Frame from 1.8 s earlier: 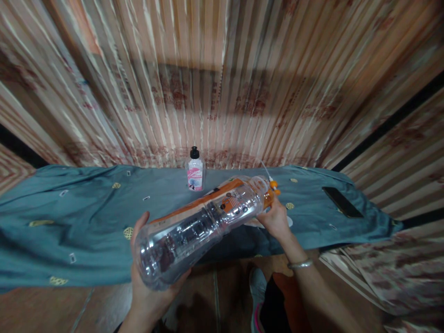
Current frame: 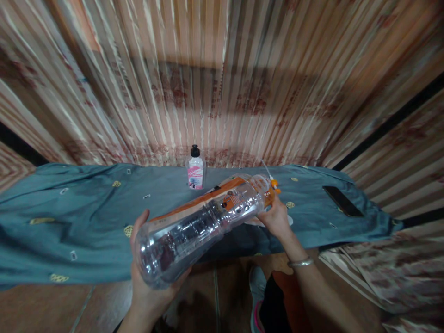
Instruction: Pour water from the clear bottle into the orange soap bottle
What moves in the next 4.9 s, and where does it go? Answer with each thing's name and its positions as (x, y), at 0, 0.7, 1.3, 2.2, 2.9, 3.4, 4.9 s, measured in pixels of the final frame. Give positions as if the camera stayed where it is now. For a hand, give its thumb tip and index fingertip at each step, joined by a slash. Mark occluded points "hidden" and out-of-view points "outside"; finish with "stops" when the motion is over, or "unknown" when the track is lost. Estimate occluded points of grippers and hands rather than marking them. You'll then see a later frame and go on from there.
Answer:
left hand: (197, 253)/(149, 211) (195, 259)/(147, 211) (194, 257)/(148, 211) (186, 257)/(149, 211) (180, 258)/(150, 211) (181, 260)/(150, 213) (194, 254)/(150, 209)

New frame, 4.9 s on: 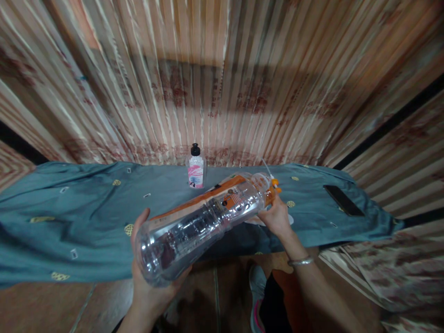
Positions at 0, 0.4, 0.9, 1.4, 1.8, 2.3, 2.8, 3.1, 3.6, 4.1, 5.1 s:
left hand: (195, 253)/(151, 208) (194, 254)/(150, 210) (191, 250)/(149, 209) (194, 251)/(148, 209) (189, 254)/(152, 209) (195, 252)/(149, 210) (182, 252)/(146, 212) (192, 251)/(150, 212) (189, 253)/(149, 212) (190, 254)/(151, 212) (186, 251)/(151, 214)

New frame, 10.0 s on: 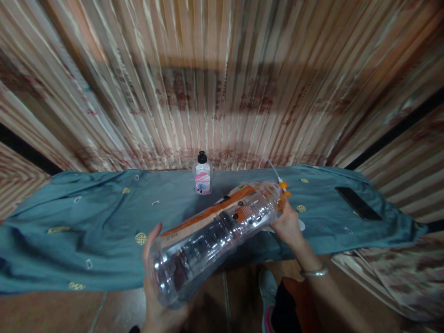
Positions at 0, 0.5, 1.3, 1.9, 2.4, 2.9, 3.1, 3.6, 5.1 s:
left hand: (206, 273)/(159, 228) (207, 267)/(159, 227) (206, 264)/(159, 229) (208, 264)/(161, 230) (203, 266)/(159, 230) (202, 270)/(160, 233) (203, 267)/(160, 231) (210, 264)/(160, 230) (207, 261)/(159, 229)

